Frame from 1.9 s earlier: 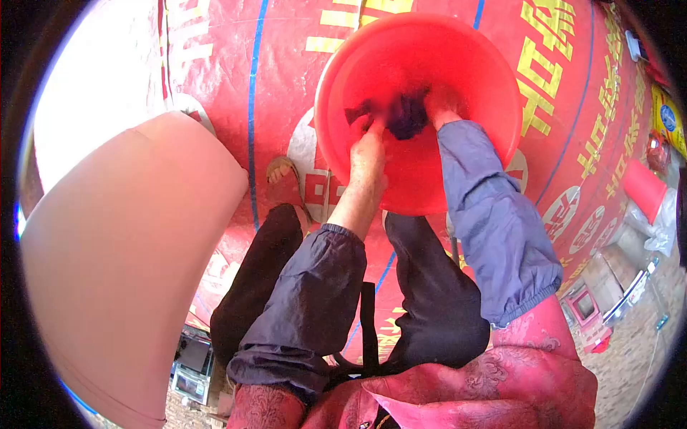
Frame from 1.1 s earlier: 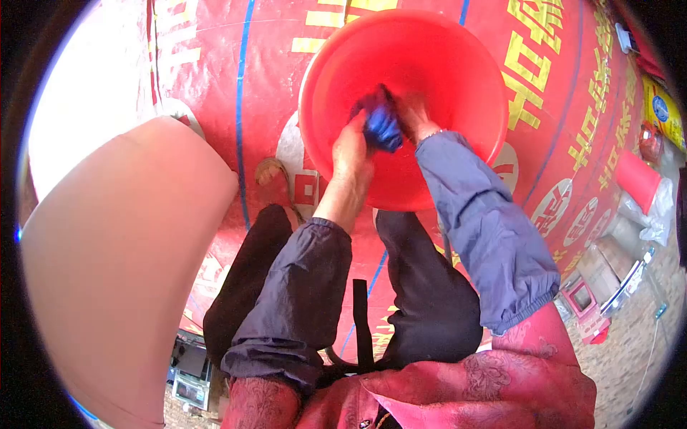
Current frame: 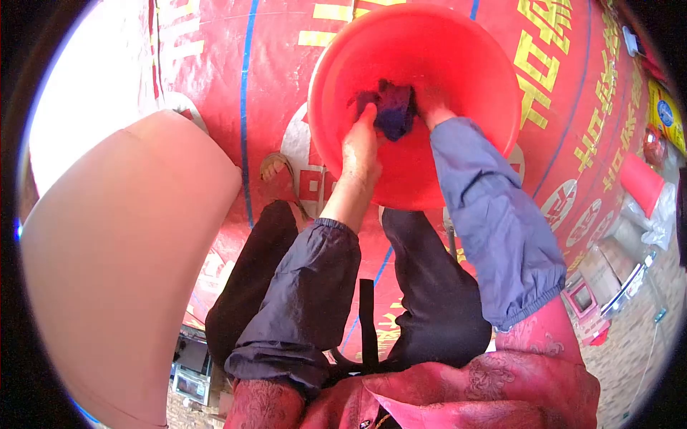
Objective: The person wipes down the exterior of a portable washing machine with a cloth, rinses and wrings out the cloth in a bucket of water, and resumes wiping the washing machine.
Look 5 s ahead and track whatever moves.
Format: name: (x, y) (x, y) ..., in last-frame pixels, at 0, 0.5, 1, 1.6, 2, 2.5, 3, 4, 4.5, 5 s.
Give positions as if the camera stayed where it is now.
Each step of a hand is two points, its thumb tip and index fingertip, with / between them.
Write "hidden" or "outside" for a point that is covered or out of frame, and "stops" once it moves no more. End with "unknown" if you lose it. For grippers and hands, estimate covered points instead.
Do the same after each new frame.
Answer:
blue cloth: (391, 109) (418, 115) (481, 298) (540, 268) (484, 184) (487, 187) (470, 199) (479, 237) (457, 162) (455, 140)
left hand: (370, 102)/(373, 102) (389, 110)/(409, 129) (482, 134)/(488, 158) (470, 132)/(488, 160) (502, 154)/(503, 158) (521, 248)/(505, 204) (501, 218)/(501, 168) (519, 280)/(502, 225) (441, 201)/(420, 166) (412, 178)/(404, 99)
right hand: (407, 84)/(408, 83) (428, 122)/(427, 124) (476, 390)/(489, 391) (621, 370)/(629, 322) (560, 147)/(521, 114) (528, 111)/(508, 112) (580, 121)/(522, 84) (563, 137)/(508, 116) (481, 109)/(461, 110) (456, 105)/(441, 101)

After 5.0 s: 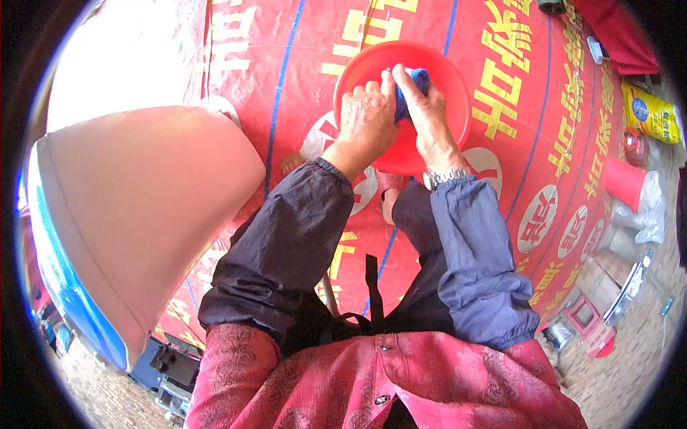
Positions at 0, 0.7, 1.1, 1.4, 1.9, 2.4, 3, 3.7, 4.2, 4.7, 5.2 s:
blue cloth: (409, 91) (420, 101) (428, 112) (427, 111) (416, 105) (431, 123) (430, 124) (420, 111) (423, 108) (441, 117) (401, 280)
left hand: (393, 120)/(384, 76) (380, 67)/(441, 97) (428, 107)/(438, 112) (443, 138)/(435, 118) (431, 122)/(405, 102) (428, 110)/(445, 142) (428, 122)/(441, 141) (432, 139)/(412, 116) (432, 132)/(410, 104) (375, 177)/(359, 165) (406, 386)/(406, 380)
right hand: (400, 67)/(401, 76) (445, 58)/(431, 48) (441, 64)/(427, 55) (426, 73)/(418, 63) (410, 77)/(418, 67) (478, 57)/(432, 54) (448, 71)/(423, 62) (414, 81)/(407, 77) (425, 77)/(421, 75) (485, 104)/(472, 100) (484, 268)/(458, 254)

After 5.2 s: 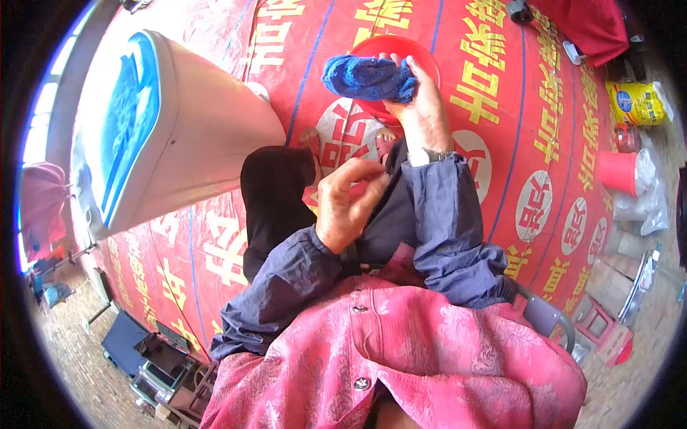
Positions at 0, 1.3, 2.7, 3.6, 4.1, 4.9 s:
blue cloth: (369, 78) (314, 116) (308, 130) (310, 133) (310, 131) (289, 160)
left hand: (383, 179)/(382, 172) (348, 314)/(340, 316) (331, 277)/(334, 272) (349, 276)/(343, 266) (349, 276)/(343, 268) (339, 263)/(332, 257)
right hand: (413, 59)/(397, 57) (362, 83)/(348, 81) (351, 92)/(338, 93) (346, 97)/(338, 101) (346, 95)/(333, 100) (299, 150)/(310, 122)

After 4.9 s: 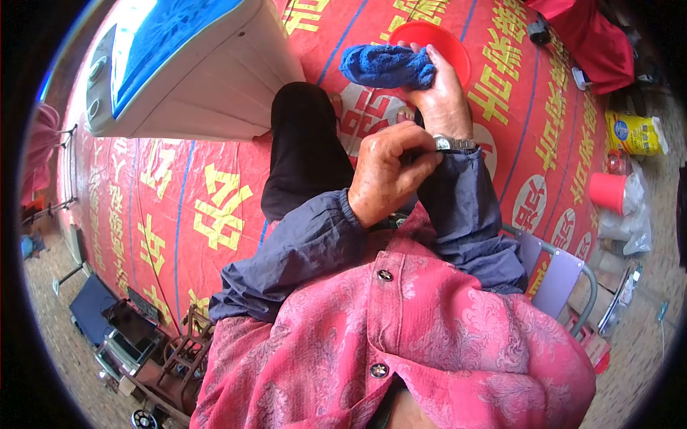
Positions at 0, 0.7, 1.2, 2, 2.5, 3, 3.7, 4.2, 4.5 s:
blue cloth: (388, 66) (401, 78) (375, 105) (340, 104) (355, 118) (377, 116) (378, 98) (373, 130) (364, 149)
left hand: (434, 161)/(430, 153) (379, 90)/(358, 70) (348, 76)/(336, 76) (334, 67)/(308, 75) (352, 87)/(334, 86) (338, 81)/(330, 86) (302, 112)/(291, 106) (350, 150)/(350, 146) (353, 129)/(354, 135)
right hand: (411, 56)/(414, 43) (447, 56)/(427, 52) (417, 94)/(411, 80) (380, 134)/(376, 117) (396, 120)/(395, 101) (409, 98)/(396, 98) (392, 57)/(382, 61) (390, 89)/(376, 95) (406, 97)/(401, 88)

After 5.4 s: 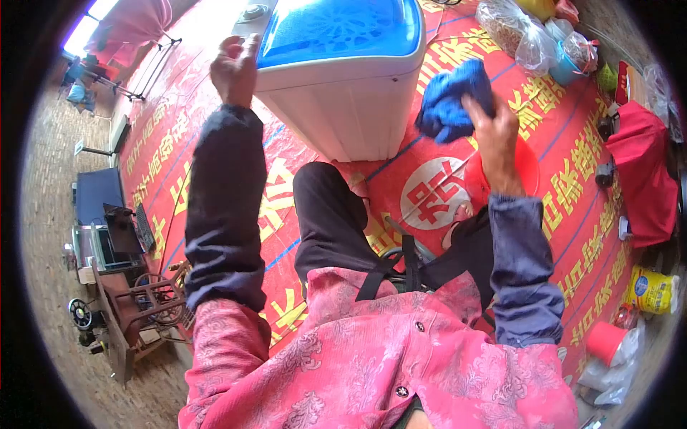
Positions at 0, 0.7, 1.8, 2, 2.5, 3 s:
blue cloth: (452, 101) (322, 30) (433, 82) (438, 80) (383, 94) (391, 98)
white portable washing machine with blue lid: (335, 70) (335, 70) (336, 80) (339, 80) (345, 80) (344, 76)
left hand: (257, 37)/(239, 40) (247, 38)/(234, 44) (251, 49)/(235, 55) (258, 54)/(242, 58) (273, 67)/(251, 71) (274, 57)/(241, 54)
right hand: (466, 98)/(471, 90) (286, 65)/(277, 49) (438, 64)/(447, 66) (446, 60)/(456, 64) (383, 84)/(392, 91) (386, 96)/(390, 97)

